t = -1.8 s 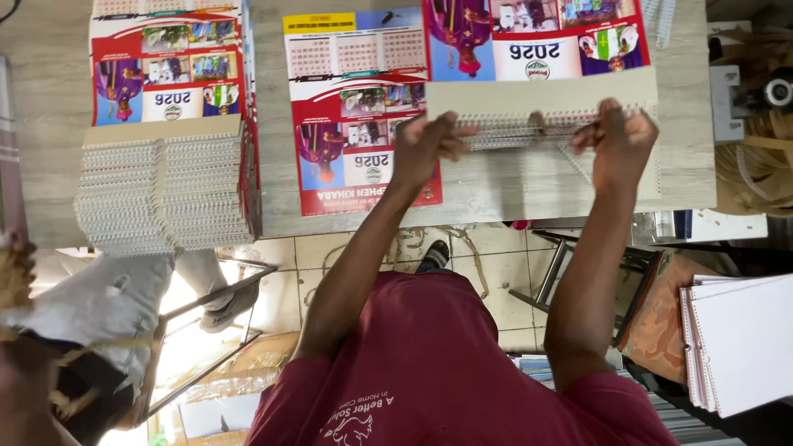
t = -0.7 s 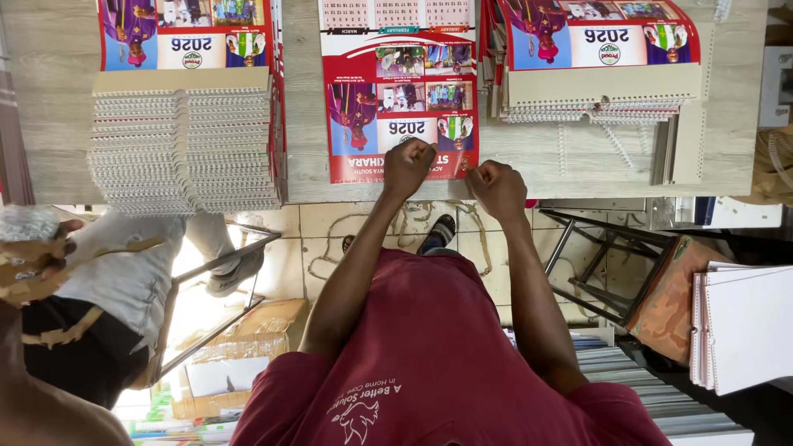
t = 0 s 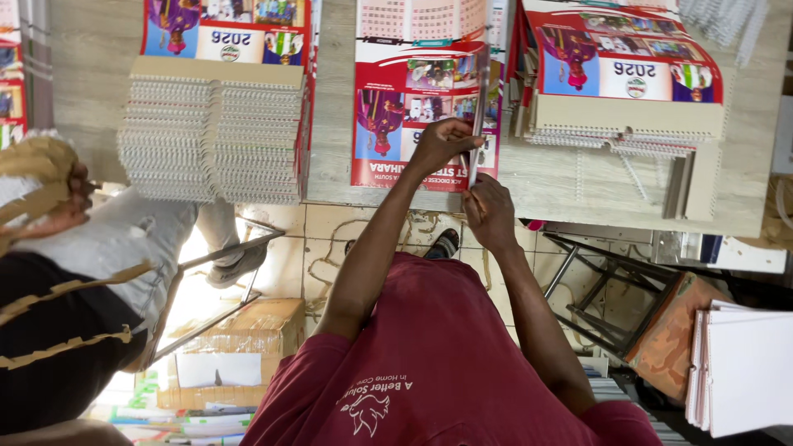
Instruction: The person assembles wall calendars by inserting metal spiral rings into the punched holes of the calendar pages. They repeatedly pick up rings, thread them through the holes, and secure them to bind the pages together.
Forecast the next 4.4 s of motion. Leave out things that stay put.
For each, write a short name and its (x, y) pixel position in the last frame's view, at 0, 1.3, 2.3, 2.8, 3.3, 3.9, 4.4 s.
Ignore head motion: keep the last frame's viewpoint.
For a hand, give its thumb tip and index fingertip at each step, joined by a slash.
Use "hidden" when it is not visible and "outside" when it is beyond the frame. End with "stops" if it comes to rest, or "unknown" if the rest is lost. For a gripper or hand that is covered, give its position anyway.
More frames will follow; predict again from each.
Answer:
red 2026 wall calendar: (421, 81) (433, 83) (438, 80) (438, 84) (440, 86) (446, 83) (429, 86)
left hand: (483, 144)/(473, 133) (476, 144)/(474, 144) (460, 142)/(458, 145) (464, 140)/(463, 142) (459, 142)/(456, 146) (460, 135)/(465, 129) (405, 120)/(401, 109)
right hand: (463, 193)/(469, 202) (459, 161)/(472, 147) (495, 160)/(487, 138) (491, 159)/(497, 132) (485, 172)/(500, 154) (478, 192)/(483, 159) (372, 226)/(363, 195)

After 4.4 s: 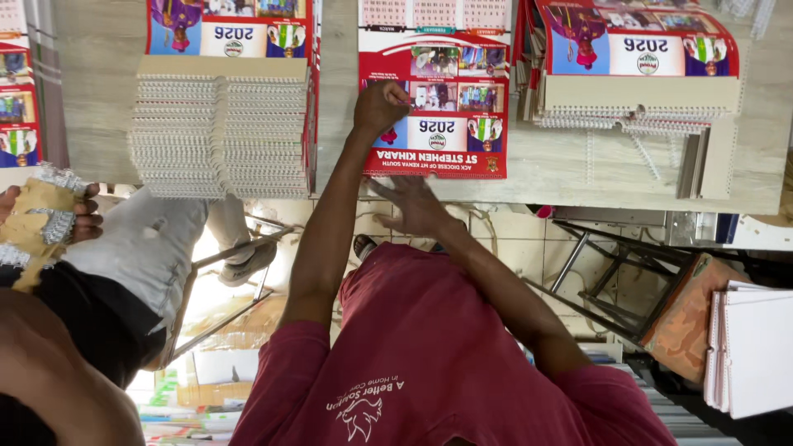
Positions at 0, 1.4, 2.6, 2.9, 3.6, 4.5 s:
red 2026 wall calendar: (434, 72) (437, 91) (436, 100) (435, 98) stops
punched cardboard strip: (717, 156) (733, 140) (426, 195) (434, 193) (442, 192) (446, 189)
white wire binding spiral: (591, 158) (591, 158) (591, 158) (591, 158) (556, 168) (404, 207)
left hand: (409, 110)/(405, 99) (379, 188)/(381, 186) (372, 195)/(380, 200) (372, 194)/(379, 201) (372, 195)/(379, 204) (378, 194)/(385, 201)
right hand: (381, 218)/(370, 187) (706, 152)/(740, 186) (464, 211)/(462, 180) (491, 183)/(490, 160) (549, 164)/(552, 158) (395, 212)/(388, 211)

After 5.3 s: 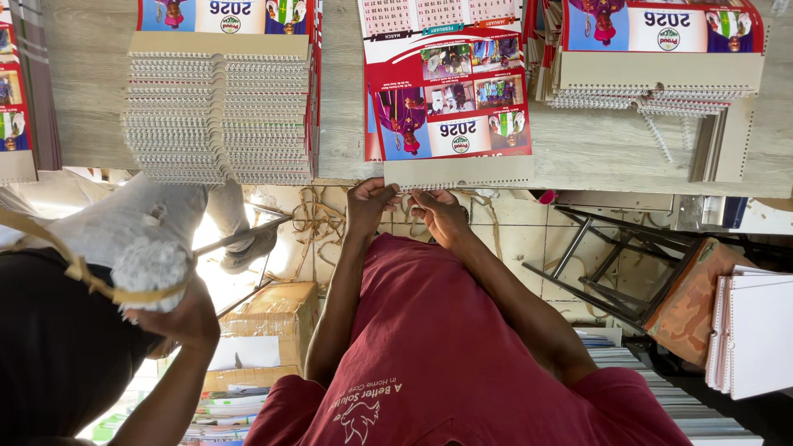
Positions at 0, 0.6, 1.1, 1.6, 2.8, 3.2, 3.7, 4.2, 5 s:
red 2026 wall calendar: (447, 74) (449, 73) (434, 68) (433, 69) (435, 76) (430, 82) (430, 75) stops
punched cardboard strip: (458, 172) (460, 169) (436, 168) (426, 172) (426, 170) (419, 175) (423, 169) stops
white wire binding spiral: (419, 187) (423, 189) (397, 182) (393, 184) (391, 178) (378, 183) stops
white wire binding spiral: (658, 138) (658, 138) (658, 138) (641, 137) (644, 153) (543, 185) (475, 183) stops
left hand: (397, 187)/(396, 183) (404, 187)/(404, 190) (414, 178)/(417, 188) (411, 175)/(403, 190) (415, 172)/(410, 184) (417, 175)/(414, 183) (414, 165)/(423, 182) (417, 167)/(428, 182) (455, 178)/(442, 179)
right hand: (415, 193)/(422, 196) (448, 175)/(452, 191) (432, 174)/(424, 202) (638, 132)/(644, 128) (645, 150)/(649, 145) (551, 163)/(533, 193) (455, 181)/(451, 181) (454, 181)/(457, 181) (453, 176)/(448, 188)

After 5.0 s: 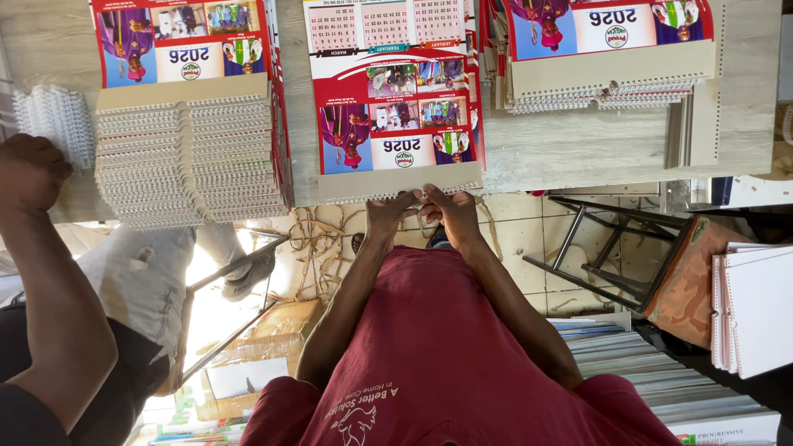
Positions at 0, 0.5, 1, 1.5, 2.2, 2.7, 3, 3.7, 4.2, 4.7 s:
red 2026 wall calendar: (394, 89) (394, 84) (385, 83) (444, 14) outside (600, 3) stops
red 2026 wall calendar: (477, 89) (477, 89) (477, 89) (477, 89) (477, 89) (411, 72) (405, 76) (392, 80) (395, 76) (403, 72)
punched cardboard strip: (400, 182) (397, 179) (387, 182) (465, 119) (608, 68) (615, 68) stops
white wire binding spiral: (356, 199) (352, 195) (343, 199) (412, 155) (561, 90) stops
white wire binding spiral: (449, 191) (438, 191) (428, 192) (521, 132) (650, 80) (666, 79) stops
left hand: (427, 192)/(417, 193) (424, 188)/(414, 198) (361, 206)/(359, 209) (396, 169)/(407, 159) (555, 86)/(559, 101) (438, 129)/(442, 137) (446, 141)/(449, 146) (461, 127)/(453, 119) (448, 119)/(447, 123) (372, 117)/(369, 105)
right hand: (427, 190)/(424, 201) (466, 173)/(464, 192) (434, 181)/(420, 208) (545, 114)/(524, 145) (702, 57)/(694, 99) (488, 177)/(492, 178) (479, 168)/(488, 182) (454, 177)/(460, 187) (463, 174)/(473, 183) (450, 199)/(460, 155)

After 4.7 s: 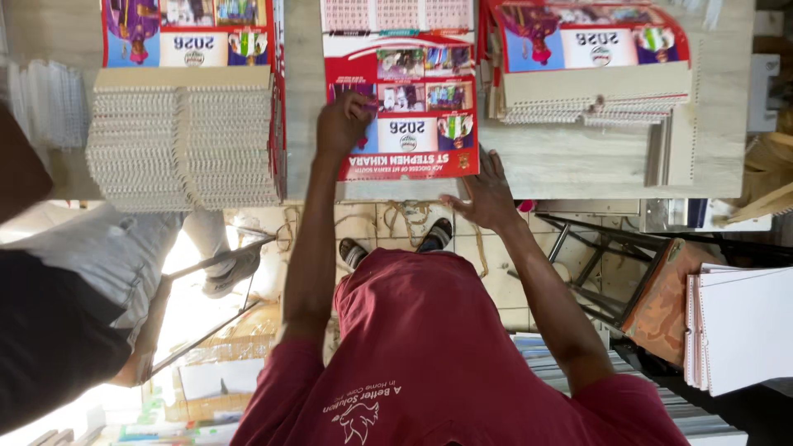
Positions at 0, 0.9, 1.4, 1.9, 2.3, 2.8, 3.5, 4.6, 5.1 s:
red 2026 wall calendar: (401, 72) (400, 73) (413, 103) (411, 108) stops
bunch of white wire spirals: hidden hidden hidden outside outside (596, 198) (562, 158) stops
punched cardboard strip: (683, 139) (683, 139) (683, 139) (683, 139) (683, 139) (683, 139) (683, 139) (707, 112) (619, 117)
left hand: (368, 115)/(366, 104) (323, 146)/(315, 181) (361, 194)/(361, 194) (368, 200)/(370, 203) (369, 208)/(369, 219) (363, 206)/(364, 212) (360, 209)/(361, 214) (363, 202)/(366, 198) (364, 199)/(368, 203)
right hand: (439, 200)/(451, 158) (371, 215)/(390, 164) (589, 165)/(540, 172) outside outside (609, 199)/(590, 198) (622, 171)/(625, 162) (724, 135)/(722, 147) (598, 208)/(615, 176)

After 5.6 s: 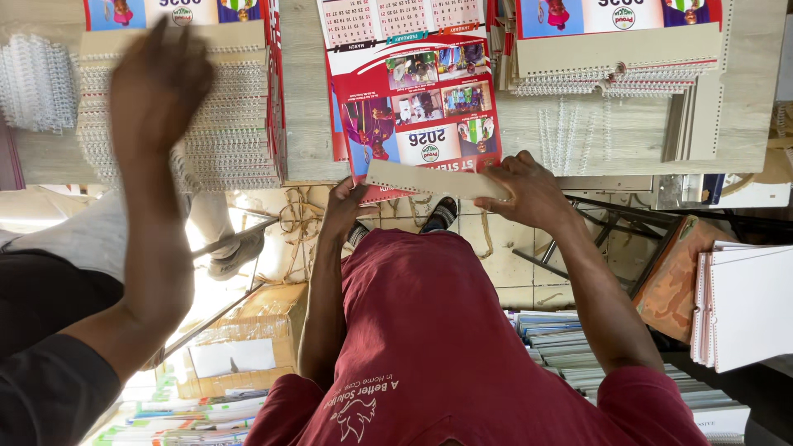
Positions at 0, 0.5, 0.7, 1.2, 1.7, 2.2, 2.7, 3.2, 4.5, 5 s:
punched cardboard strip: (706, 114) (706, 114) (706, 114) (706, 114) (717, 89) (476, 164) (421, 177) (414, 177) (431, 177) (431, 172)
right hand: (478, 202)/(484, 176) (464, 224)/(485, 231) (454, 242)/(463, 241) (731, 115)/(725, 115) (694, 105)/(713, 126) (517, 193)/(513, 158) (460, 192)/(448, 161) (452, 189)/(440, 159) (376, 200)/(377, 208) (376, 202)/(384, 209)

